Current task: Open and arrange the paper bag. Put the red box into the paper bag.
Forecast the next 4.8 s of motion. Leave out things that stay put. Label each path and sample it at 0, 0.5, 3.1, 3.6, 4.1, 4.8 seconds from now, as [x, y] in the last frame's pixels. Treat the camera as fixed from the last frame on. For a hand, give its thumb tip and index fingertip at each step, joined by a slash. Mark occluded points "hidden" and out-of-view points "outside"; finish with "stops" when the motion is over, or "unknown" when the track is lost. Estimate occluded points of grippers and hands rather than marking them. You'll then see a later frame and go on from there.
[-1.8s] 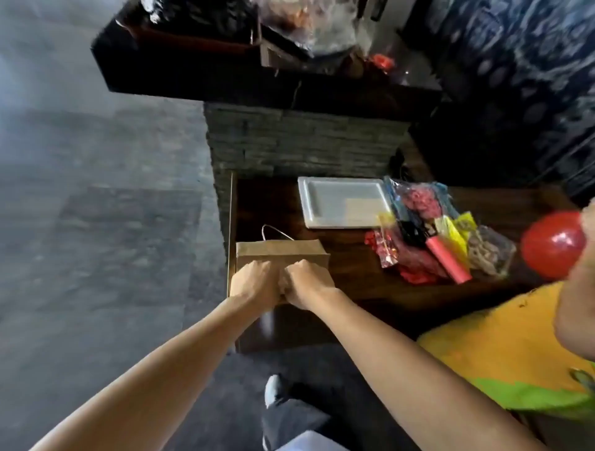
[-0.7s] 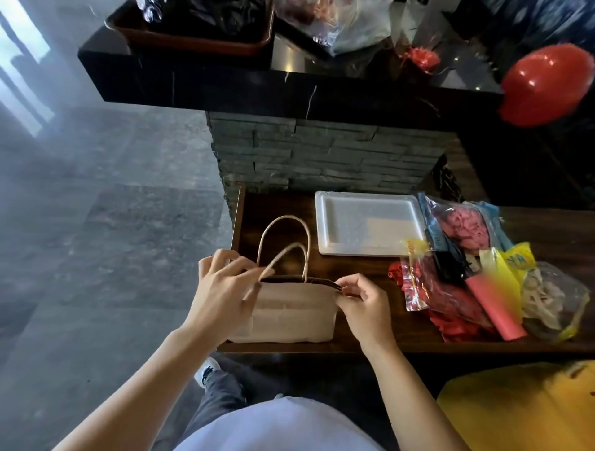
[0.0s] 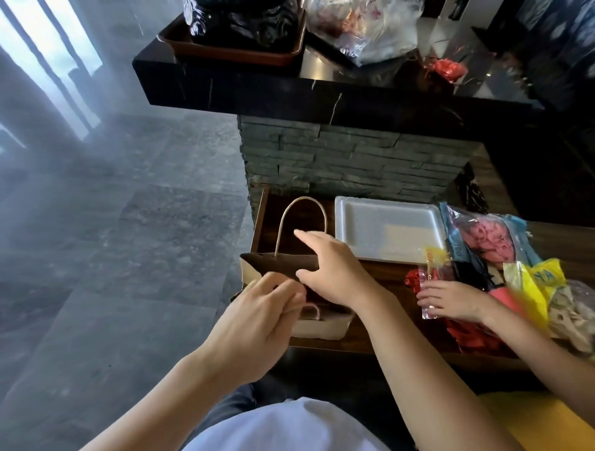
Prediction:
brown paper bag: [296, 298] [285, 322] hidden [316, 281] stops
small red box: hidden [308, 297] hidden [328, 301] [325, 298] [324, 307]
left hand: [301, 295]/[310, 301] [339, 356]/[317, 351] unknown
right hand: [299, 268]/[294, 222] [312, 240]/[303, 231] unknown

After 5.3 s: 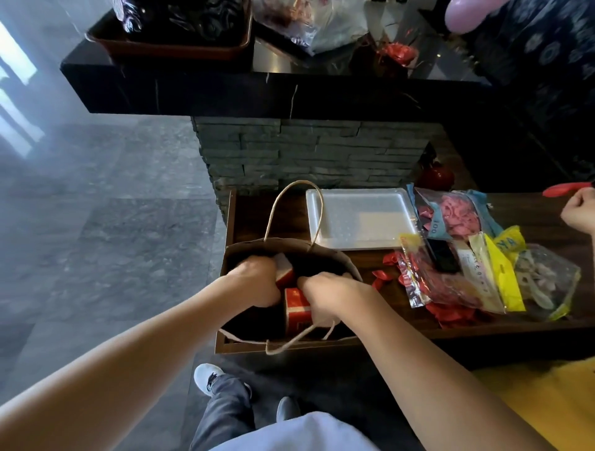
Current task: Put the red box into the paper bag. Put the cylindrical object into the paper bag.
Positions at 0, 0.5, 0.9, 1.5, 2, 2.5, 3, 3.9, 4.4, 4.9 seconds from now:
brown paper bag: [288, 296] [288, 296] [288, 296] [288, 296] [274, 266] [270, 270] [266, 269] [280, 278] [273, 290] [270, 294]
small red box: [301, 310] [281, 318] [280, 313] [279, 303] [278, 292] stops
small red box: [283, 270] [256, 278] [257, 290] [287, 269] [323, 247] [282, 283] hidden hidden hidden hidden
cylindrical container with tan lid: hidden hidden hidden hidden [252, 294] hidden hidden [251, 299] [246, 303] [237, 296]
left hand: [279, 281]/[274, 277] [231, 290]/[224, 258] [230, 288]/[230, 273] [287, 274]/[292, 233] [275, 333]/[290, 319] [276, 333]/[289, 327] [260, 341]/[276, 337] [227, 346]/[250, 335] [234, 347]/[259, 333] [230, 347]/[253, 333]
right hand: [315, 313]/[304, 290] [290, 281]/[290, 281] [286, 278]/[289, 293] [280, 283]/[278, 238] [318, 260]/[341, 233] [293, 268]/[302, 267] [307, 288]/[306, 279] [256, 296]/[257, 286] [264, 288]/[259, 286] [254, 299]/[254, 292]

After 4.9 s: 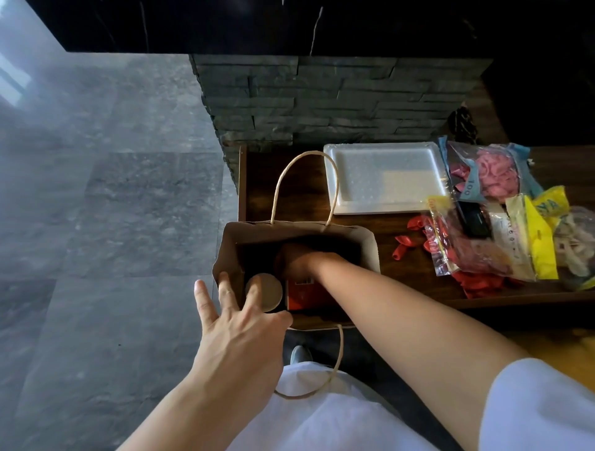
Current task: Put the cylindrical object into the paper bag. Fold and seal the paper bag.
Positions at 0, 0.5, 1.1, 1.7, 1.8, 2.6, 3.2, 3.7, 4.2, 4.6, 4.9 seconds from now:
brown paper bag: [297, 274] [302, 263] [305, 261] [300, 273] [299, 271] [295, 272] [295, 270] [305, 268] stops
left hand: [257, 331]/[279, 313] [298, 309]/[287, 307] [248, 320]/[212, 245] [251, 264]/[249, 246] [246, 244]/[250, 260] [280, 274]/[285, 270] [250, 271]/[261, 261] [264, 271]/[271, 267] [280, 268]/[279, 263] [266, 272]/[282, 259] [265, 271]/[281, 256]
right hand: [273, 269]/[272, 261] [316, 250]/[301, 234] [371, 309]/[373, 261] [344, 278]/[354, 235] [345, 255]/[343, 251] [304, 270]/[293, 266] [332, 263]/[333, 262] [344, 258]/[344, 267] [338, 270]/[338, 258] [335, 267]/[330, 259] [337, 269]/[336, 252]

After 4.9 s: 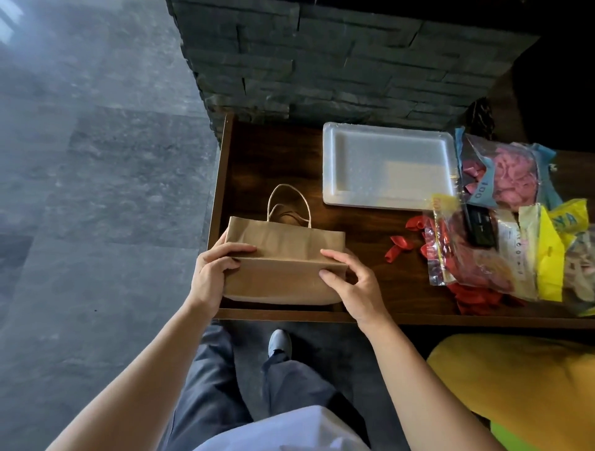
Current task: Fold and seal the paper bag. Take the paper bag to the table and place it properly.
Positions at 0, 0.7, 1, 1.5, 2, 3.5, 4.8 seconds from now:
brown paper bag: [284, 263] [232, 244] outside hidden hidden hidden hidden
left hand: [235, 264]/[256, 249] [162, 251]/[180, 212] outside unknown
right hand: [318, 271]/[319, 251] [294, 237]/[286, 214] outside unknown

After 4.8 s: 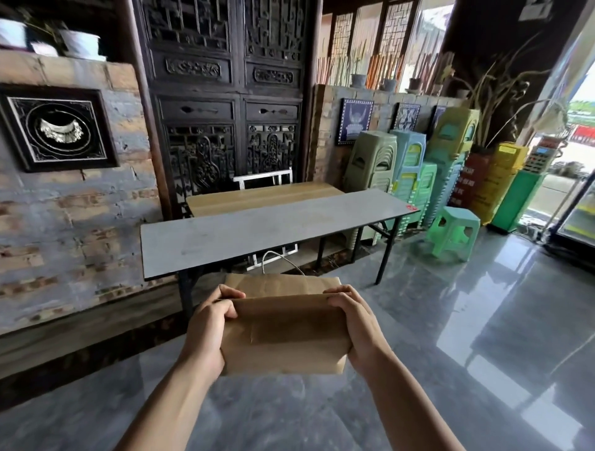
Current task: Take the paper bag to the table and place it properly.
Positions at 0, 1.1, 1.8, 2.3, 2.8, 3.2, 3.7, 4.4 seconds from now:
brown paper bag: [284, 324] [291, 195] [297, 179] [282, 168] [279, 178] [286, 177] [290, 191] [288, 201]
left hand: [234, 318]/[242, 302] [269, 192]/[274, 185] [282, 175]/[285, 170] [267, 166]/[270, 163] [265, 177]/[266, 174] [274, 177]/[275, 174] [279, 193]/[279, 190] [276, 205]/[277, 200]
right hand: [327, 303]/[321, 299] [308, 187]/[307, 189] [313, 175]/[310, 173] [296, 165]/[293, 164] [292, 174]/[289, 172] [298, 175]/[295, 173] [301, 189]/[298, 187] [301, 199]/[295, 196]

